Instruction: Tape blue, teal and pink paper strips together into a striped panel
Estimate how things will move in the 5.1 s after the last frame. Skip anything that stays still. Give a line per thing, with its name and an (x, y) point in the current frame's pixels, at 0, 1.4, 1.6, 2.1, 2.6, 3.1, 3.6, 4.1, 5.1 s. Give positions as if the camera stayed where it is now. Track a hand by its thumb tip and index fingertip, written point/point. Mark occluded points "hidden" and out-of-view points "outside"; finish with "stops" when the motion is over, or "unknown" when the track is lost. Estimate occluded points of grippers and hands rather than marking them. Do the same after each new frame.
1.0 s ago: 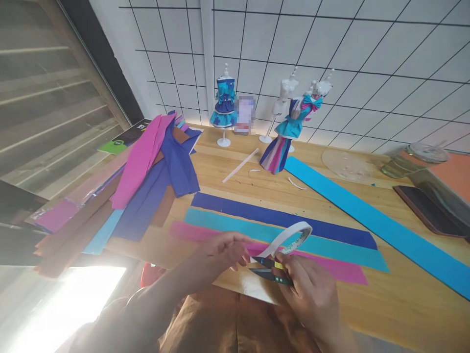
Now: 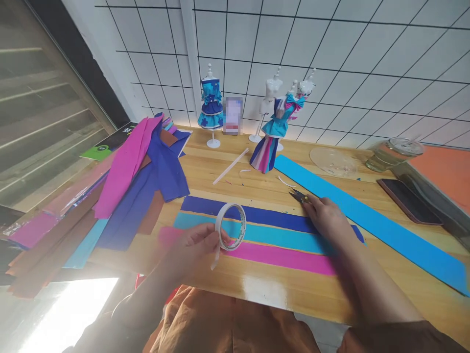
white tape roll: (231, 227) (300, 256) (305, 257) (298, 259) (284, 260) (276, 263) (273, 264) (265, 268) (277, 260)
black and yellow thread snips: (302, 199) (310, 205) stops
left hand: (222, 230)/(225, 239) (226, 234)/(228, 219) (230, 238)/(230, 221) (233, 239)/(232, 220) (261, 269)/(261, 250) (259, 262)/(263, 253) (250, 251)/(258, 250) (252, 249)/(260, 254) (224, 226)/(220, 231)
right hand: (306, 203)/(307, 198) (293, 256)/(290, 227) (295, 258)/(298, 225) (298, 259)/(296, 227) (301, 235)/(277, 232) (288, 230)/(267, 230) (280, 232)/(266, 230) (271, 232)/(257, 232) (281, 255)/(292, 287)

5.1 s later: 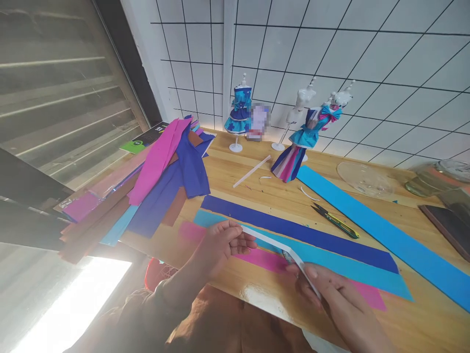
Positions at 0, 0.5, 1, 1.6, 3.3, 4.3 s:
white tape roll: (300, 272) (303, 265) (311, 281) (313, 285) (311, 282) (314, 274)
left hand: (246, 229)/(241, 232) (236, 229)/(231, 232) (236, 247)/(228, 251) (239, 256)/(228, 258) (238, 259)/(230, 262) (240, 259)/(231, 263)
right hand: (305, 268)/(313, 303) (321, 260)/(325, 282) (334, 275)/(324, 297) (328, 272)/(333, 305) (327, 272)/(336, 301) (330, 256)/(312, 264)

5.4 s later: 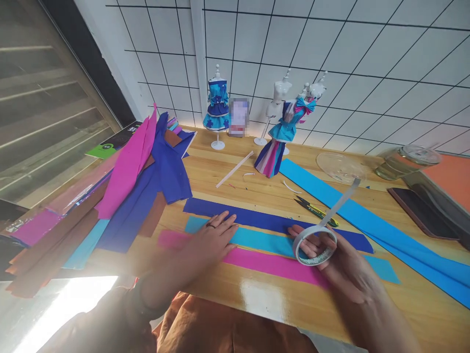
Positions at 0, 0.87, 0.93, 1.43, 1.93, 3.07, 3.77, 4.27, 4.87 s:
white tape roll: (315, 245) (298, 225) (295, 221) (277, 195) (281, 195) (286, 196) (287, 195) (278, 195) (283, 189)
teal paper strip: (279, 244) (279, 244) (279, 244) (279, 244) (279, 244) (295, 253) (282, 244) (276, 244) (276, 244)
left hand: (237, 246)/(240, 228) (245, 211)/(248, 203) (245, 197)/(250, 202) (233, 183)/(243, 203) (262, 241)/(250, 239) (233, 296)/(253, 281) (203, 220)/(210, 210) (214, 185)/(215, 181) (247, 206)/(246, 213)
right hand: (323, 225)/(331, 246) (309, 209)/(301, 218) (303, 206)/(301, 221) (283, 188)/(286, 204) (292, 191)/(290, 206) (294, 191)/(288, 203) (294, 192)/(293, 208) (285, 195)/(283, 206) (284, 196)/(281, 196)

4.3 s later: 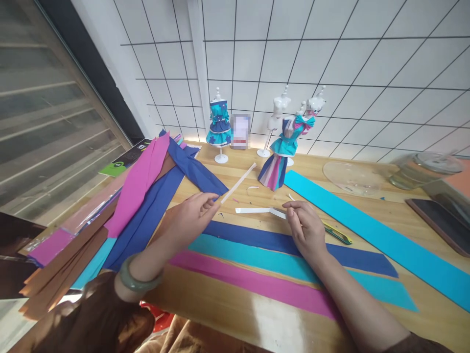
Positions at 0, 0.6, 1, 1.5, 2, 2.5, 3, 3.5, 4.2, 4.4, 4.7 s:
white tape roll: (282, 214) (287, 209) (276, 200) (258, 206) (267, 198) (257, 198) stops
black and yellow thread snips: (334, 231) (334, 231) (334, 231) (334, 231) (334, 231) (315, 220) (303, 203) (264, 222) (260, 228) stops
left hand: (216, 204)/(218, 198) (250, 224)/(250, 232) (255, 236)/(255, 240) (254, 241)/(258, 241) (253, 241)/(260, 242) (252, 235)/(257, 235) (244, 217)/(251, 205) (249, 220)/(249, 202) (252, 231)/(256, 210) (253, 233)/(256, 212) (254, 235)/(257, 213)
right hand: (290, 212)/(289, 224) (289, 213)/(286, 212) (283, 212)/(282, 212) (276, 217)/(269, 209) (275, 214)/(272, 210) (327, 226)/(323, 231) (309, 208)/(307, 209) (265, 223)/(263, 230) (261, 230)/(259, 243) (259, 231)/(258, 247) (258, 232)/(257, 250)

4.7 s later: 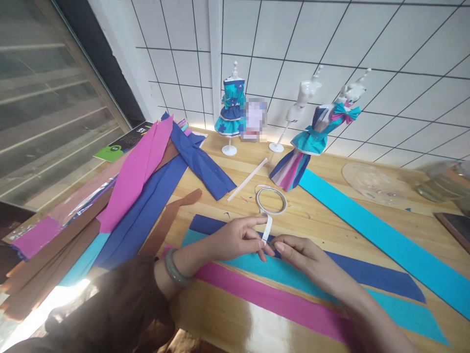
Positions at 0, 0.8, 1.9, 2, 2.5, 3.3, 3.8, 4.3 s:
white tape roll: (271, 200) (271, 200) (271, 200) (271, 200) (271, 200) (273, 202) (291, 199) (268, 205)
black and yellow thread snips: (275, 243) (289, 237) (296, 221) (298, 221) (287, 227) (289, 224) (297, 219) (306, 221)
left hand: (269, 246)/(270, 217) (268, 248)/(277, 234) (234, 202)/(245, 201) (243, 211)/(250, 213) (269, 241)/(266, 243) (271, 238)/(262, 237) (258, 219)/(252, 222) (240, 198)/(236, 201)
right hand: (276, 245)/(271, 262) (288, 238)/(284, 248) (280, 224)/(279, 222) (283, 224)/(281, 221) (272, 231)/(270, 226) (282, 223)/(273, 213) (298, 225)/(287, 216) (303, 223)/(294, 216)

